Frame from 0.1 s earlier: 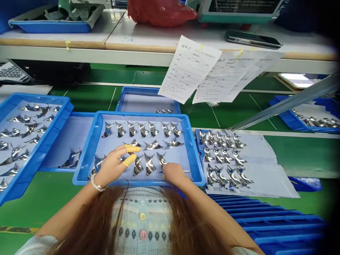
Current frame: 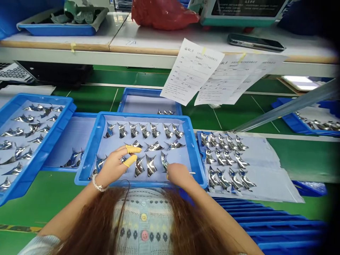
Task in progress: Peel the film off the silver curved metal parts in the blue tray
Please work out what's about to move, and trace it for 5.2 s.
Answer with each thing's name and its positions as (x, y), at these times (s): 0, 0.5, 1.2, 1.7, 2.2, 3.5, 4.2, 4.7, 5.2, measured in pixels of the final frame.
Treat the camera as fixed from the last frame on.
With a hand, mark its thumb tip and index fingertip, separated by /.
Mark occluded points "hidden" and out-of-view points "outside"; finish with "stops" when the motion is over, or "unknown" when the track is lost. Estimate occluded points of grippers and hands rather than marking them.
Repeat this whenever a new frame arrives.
silver curved metal part: (164, 163) (158, 156) (157, 171) (144, 163) (147, 163) (183, 165) hidden hidden hidden
silver curved metal part: (151, 165) (151, 165) hidden hidden hidden (150, 167) (156, 171) (159, 165) (156, 168)
left hand: (136, 156)/(140, 151) (146, 159)/(151, 155) (144, 186)/(143, 179) (139, 161)/(136, 163) (143, 151)/(144, 154) (150, 163)/(150, 160) (158, 158)/(160, 156) (150, 173)/(155, 164) (151, 172)/(151, 174)
right hand: (167, 173)/(169, 174) (167, 175)/(164, 181) (157, 185)/(149, 185) (159, 191)/(147, 190) (167, 181)/(149, 177) (190, 175)/(188, 177) (164, 169)/(159, 168) (160, 174)/(156, 172) (162, 177)/(156, 174)

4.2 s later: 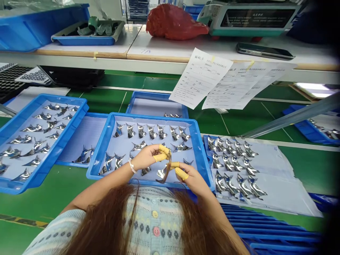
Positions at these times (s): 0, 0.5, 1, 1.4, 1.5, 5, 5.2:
silver curved metal part: (165, 169) (172, 160) (169, 162) (169, 163) (168, 164) (258, 152) (258, 152)
silver curved metal part: (146, 171) hidden hidden hidden hidden (147, 169) (150, 165)
left hand: (167, 157)/(169, 155) (162, 169)/(166, 160) (163, 167)/(162, 169) (161, 169)/(159, 171) (160, 171)/(157, 171) (146, 161)/(146, 160) (146, 158)/(147, 158)
right hand: (173, 168)/(167, 167) (171, 170)/(167, 168) (173, 172)/(167, 170) (173, 176)/(168, 179) (171, 179)/(169, 181) (198, 150)/(195, 148) (178, 153)/(175, 151)

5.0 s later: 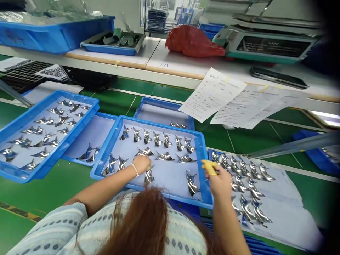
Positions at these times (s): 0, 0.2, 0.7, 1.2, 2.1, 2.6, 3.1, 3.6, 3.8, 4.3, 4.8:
silver curved metal part: (149, 176) (152, 172) (162, 174) (174, 171) (166, 167) (171, 166) (181, 168) (176, 175) (175, 176) hidden hidden
silver curved metal part: hidden hidden hidden hidden hidden hidden hidden (136, 168) (135, 169) (165, 184) (176, 180)
left hand: (150, 167)/(149, 166) (150, 164)/(151, 164) (162, 164)/(165, 161) (164, 182)/(165, 176) (162, 163)/(157, 165) (163, 172)/(166, 167) (158, 166)/(162, 157) (137, 166)/(138, 164) (135, 164)/(136, 164) (166, 174)/(166, 172) (166, 185)/(166, 182)
right hand: (205, 165)/(201, 162) (184, 165)/(181, 162) (163, 177)/(163, 178) (175, 181)/(174, 182) (170, 194)/(168, 196) (178, 187)/(172, 189) (191, 186)/(187, 190) (177, 185)/(177, 185) (174, 190)/(176, 187) (167, 190)/(163, 188) (172, 189)/(168, 184)

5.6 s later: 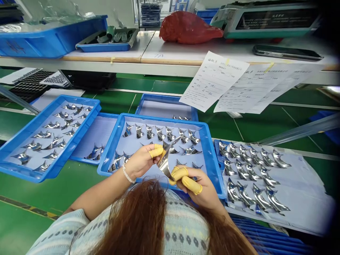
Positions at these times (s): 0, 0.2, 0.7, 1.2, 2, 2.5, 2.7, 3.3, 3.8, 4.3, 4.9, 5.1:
silver curved metal part: (167, 159) (169, 158) (169, 156) (168, 157) (167, 166) (166, 170) (167, 173) stops
silver curved metal part: (127, 158) (127, 158) hidden hidden (126, 163) (126, 163) (140, 161) (170, 164) (178, 169) (174, 167) (163, 161) (164, 159)
left hand: (165, 150)/(162, 154) (166, 150)/(162, 156) (165, 155)/(163, 155) (165, 154)/(160, 156) (128, 158)/(130, 155) (129, 159)/(130, 159) (141, 156)/(143, 154) (165, 158)/(166, 147) (168, 174)/(166, 173) (167, 175)/(163, 175) (161, 153)/(161, 157) (162, 152)/(162, 156)
right hand: (180, 178)/(172, 183) (177, 178)/(172, 182) (175, 176)/(168, 180) (177, 175)/(171, 182) (166, 179)/(168, 179) (166, 165)/(166, 160) (161, 164)/(160, 159) (173, 175)/(172, 179) (175, 183)/(170, 179) (176, 180)/(171, 180) (172, 177)/(167, 181) (169, 179)/(166, 181)

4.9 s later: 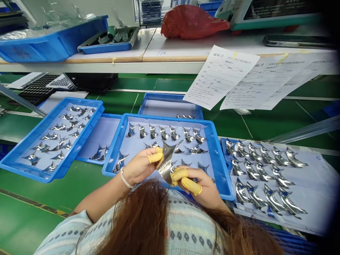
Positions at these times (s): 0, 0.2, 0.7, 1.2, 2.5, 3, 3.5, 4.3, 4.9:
silver curved metal part: (167, 162) (168, 161) (171, 155) (167, 157) (158, 164) stops
silver curved metal part: (120, 162) (120, 162) (120, 162) (120, 162) hidden (160, 157) (168, 167) (116, 167) (103, 152)
left hand: (165, 154)/(165, 158) (166, 153)/(166, 157) (165, 155)/(164, 158) (164, 158)/(160, 160) (127, 159)/(123, 156) unknown
right hand: (177, 179)/(172, 183) (174, 181)/(171, 183) (179, 175)/(176, 179) (174, 171)/(171, 173) (179, 164)/(175, 163) (172, 160)/(171, 157) (174, 189)/(170, 177) (102, 183)/(106, 178) (105, 168)/(105, 173)

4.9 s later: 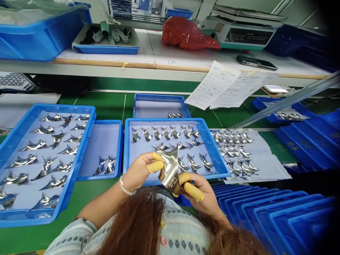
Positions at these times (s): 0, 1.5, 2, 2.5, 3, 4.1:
silver curved metal part: (170, 169) (155, 173) (161, 172) (156, 160) (158, 166) (164, 164)
left hand: (165, 163)/(162, 168) (153, 178)/(153, 170) (159, 172)/(154, 172) (154, 162)/(153, 164) (159, 163)/(156, 163) (161, 173)/(162, 173)
right hand: (179, 185)/(176, 190) (167, 187)/(166, 187) (167, 186)/(167, 187) (183, 167)/(179, 165) (186, 167)/(185, 170) (191, 166)/(191, 172)

